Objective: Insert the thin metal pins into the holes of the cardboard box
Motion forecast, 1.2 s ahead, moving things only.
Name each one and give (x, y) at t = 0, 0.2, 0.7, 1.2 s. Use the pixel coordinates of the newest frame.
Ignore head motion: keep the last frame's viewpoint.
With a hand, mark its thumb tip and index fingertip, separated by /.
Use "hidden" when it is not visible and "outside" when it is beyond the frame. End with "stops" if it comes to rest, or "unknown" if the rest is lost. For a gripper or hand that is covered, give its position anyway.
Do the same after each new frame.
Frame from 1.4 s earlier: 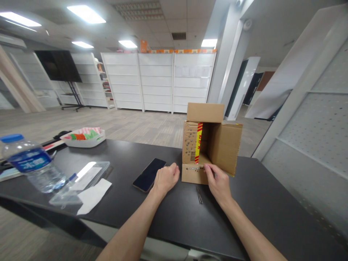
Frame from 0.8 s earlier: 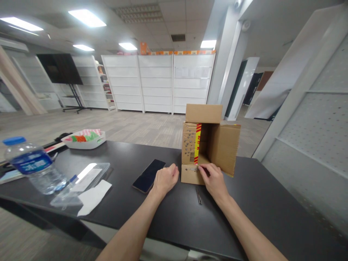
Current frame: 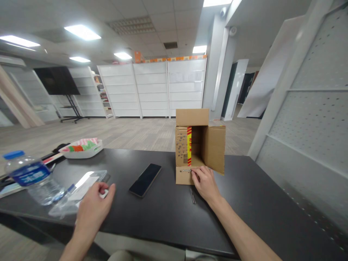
white paper tissue: (103, 193) (91, 202) (96, 201) (99, 203)
left hand: (114, 186)/(107, 191) (90, 206)/(79, 212) (94, 210)/(87, 215) (97, 209)/(92, 209)
right hand: (194, 172)/(191, 171) (194, 175)/(191, 174) (194, 182)/(191, 184) (194, 182)/(191, 184)

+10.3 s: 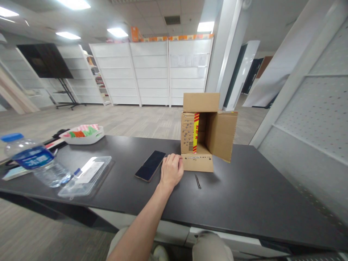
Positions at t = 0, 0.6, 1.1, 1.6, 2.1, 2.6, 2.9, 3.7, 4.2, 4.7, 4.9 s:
white paper tissue: hidden (191, 200) (179, 178) (131, 163) (130, 161) (127, 163) stops
thin metal pin: (198, 182) (198, 182) hidden hidden hidden hidden hidden (202, 155) stops
left hand: (181, 160)/(182, 161) (182, 162)/(184, 162) (177, 179)/(179, 175) (127, 163)/(129, 163) (127, 161)/(126, 160) (176, 155)/(178, 154) (190, 155)/(192, 155) (186, 153)/(187, 154) stops

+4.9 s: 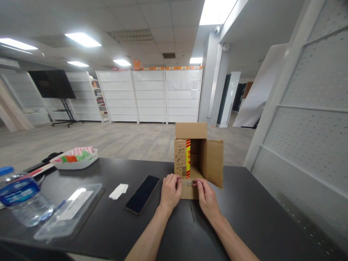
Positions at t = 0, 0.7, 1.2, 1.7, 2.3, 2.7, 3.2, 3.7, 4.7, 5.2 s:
thin metal pin: (192, 212) (192, 212) (192, 212) (192, 212) (192, 212) (192, 212) hidden hidden hidden (192, 198)
right hand: (199, 183)/(195, 182) (195, 184)/(192, 183) (195, 185)/(191, 182) (197, 197)/(192, 196) (195, 207)/(191, 207) (194, 211)/(188, 208) (189, 218)/(185, 206) (189, 227)/(185, 213) (191, 215)/(187, 209) (195, 201)/(189, 199)

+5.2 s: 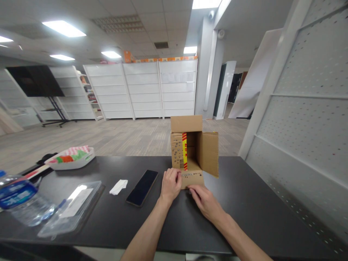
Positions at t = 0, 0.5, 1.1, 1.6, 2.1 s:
thin metal pin: (189, 188) (195, 173) (193, 172) (189, 171) hidden
right hand: (193, 191)/(187, 189) (200, 174)/(196, 172) (197, 174)/(194, 173) (191, 173)/(189, 174) (182, 178)/(180, 167)

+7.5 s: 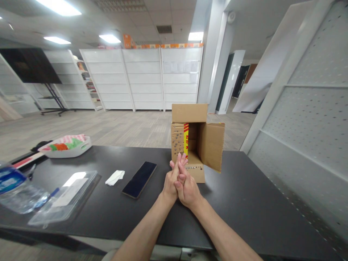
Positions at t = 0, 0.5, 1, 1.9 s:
left hand: (183, 173)/(184, 157) (168, 162)/(169, 159) (169, 161)/(168, 169) (171, 162)/(171, 171)
right hand: (177, 182)/(178, 163) (184, 170)/(180, 161) (181, 170)/(180, 168) (181, 168)/(181, 169)

